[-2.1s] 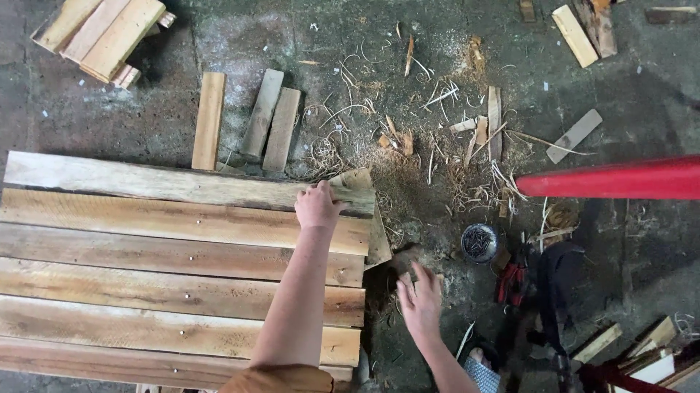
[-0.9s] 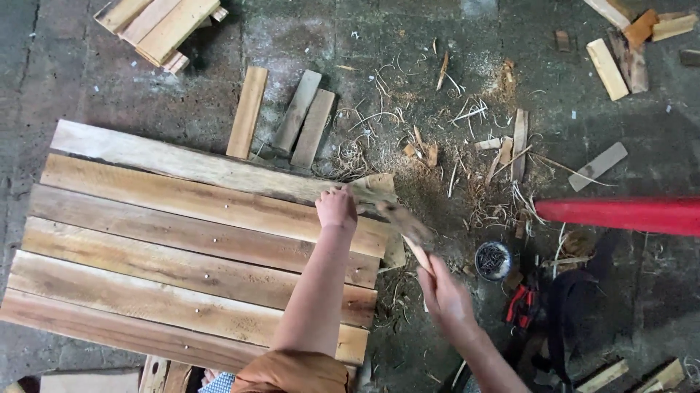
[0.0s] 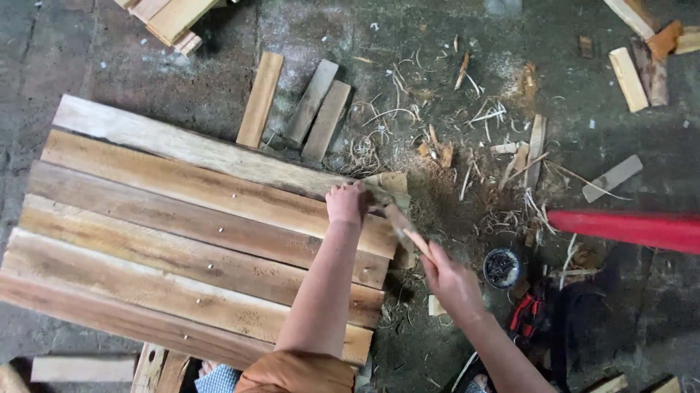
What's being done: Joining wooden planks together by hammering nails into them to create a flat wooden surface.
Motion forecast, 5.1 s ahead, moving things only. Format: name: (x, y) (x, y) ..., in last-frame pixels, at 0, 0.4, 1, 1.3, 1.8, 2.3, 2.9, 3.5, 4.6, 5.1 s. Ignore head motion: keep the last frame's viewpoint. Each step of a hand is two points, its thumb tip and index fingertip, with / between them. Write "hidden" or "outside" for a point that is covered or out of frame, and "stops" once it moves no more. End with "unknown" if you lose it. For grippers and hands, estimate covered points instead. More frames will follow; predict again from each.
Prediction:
claw hammer with wooden handle: (410, 231) (412, 231) (415, 227) (411, 232) (417, 253) (407, 246) (404, 242) (401, 255) (394, 238) (395, 234)
left hand: (357, 209)/(357, 194) (363, 208)/(358, 190) (357, 206)/(360, 188) (356, 208)/(360, 188) (371, 203)/(361, 191) (350, 196)/(358, 188) (345, 202)/(352, 188) (346, 202)/(356, 187) (360, 206)/(357, 197) (353, 197)/(356, 197)
right hand: (425, 260)/(426, 246) (424, 262)/(427, 251) (421, 258)/(422, 255) (420, 265)/(423, 263) (420, 283)/(430, 259) (407, 273)/(412, 284) (404, 270)/(406, 272) (414, 276)/(417, 262) (420, 259)/(415, 239) (417, 254)/(415, 238)

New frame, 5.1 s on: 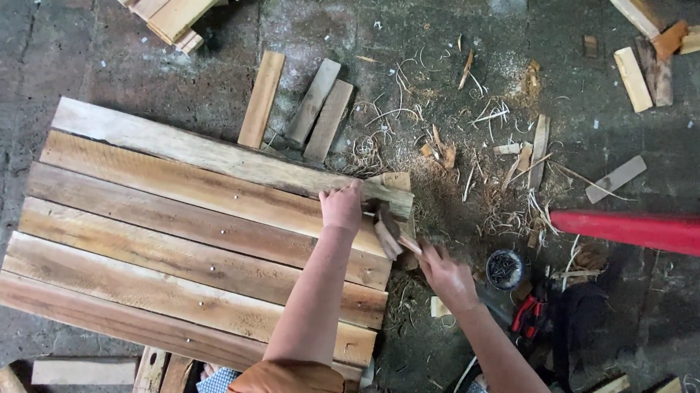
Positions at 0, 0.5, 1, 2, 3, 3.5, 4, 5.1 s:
claw hammer with wooden handle: (398, 237) (421, 231) (439, 222) (425, 231) (420, 223) (417, 224) (422, 226) (427, 233)
left hand: (356, 199)/(358, 199) (352, 199)/(360, 199) (365, 207)/(359, 196) (382, 207)/(384, 200) (387, 205)/(384, 205) (386, 203)/(382, 206) (366, 212)/(361, 194) (374, 204)/(357, 190)
right hand: (421, 257)/(418, 241) (420, 261)/(428, 255) (437, 251)/(440, 247) (422, 262)/(418, 261) (417, 257)/(418, 254) (413, 257)/(423, 256) (418, 260)/(427, 258) (427, 267)/(438, 274)

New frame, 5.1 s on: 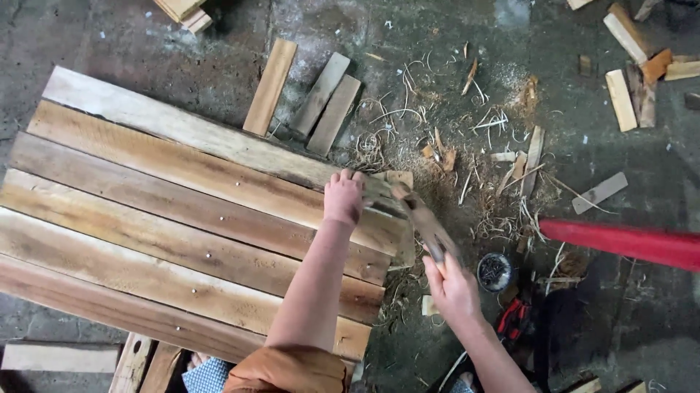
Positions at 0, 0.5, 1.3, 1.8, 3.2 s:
claw hammer with wooden handle: (428, 231) (421, 236) (448, 244) (427, 230) (435, 277)
left hand: (375, 201)/(359, 185) (352, 193)/(360, 186) (374, 200)/(360, 185) (364, 193)/(359, 185) (391, 176)/(372, 173)
right hand: (427, 264)/(436, 272) (420, 267)/(422, 279) (435, 266)/(432, 255) (422, 263)/(431, 271) (433, 305)/(444, 295)

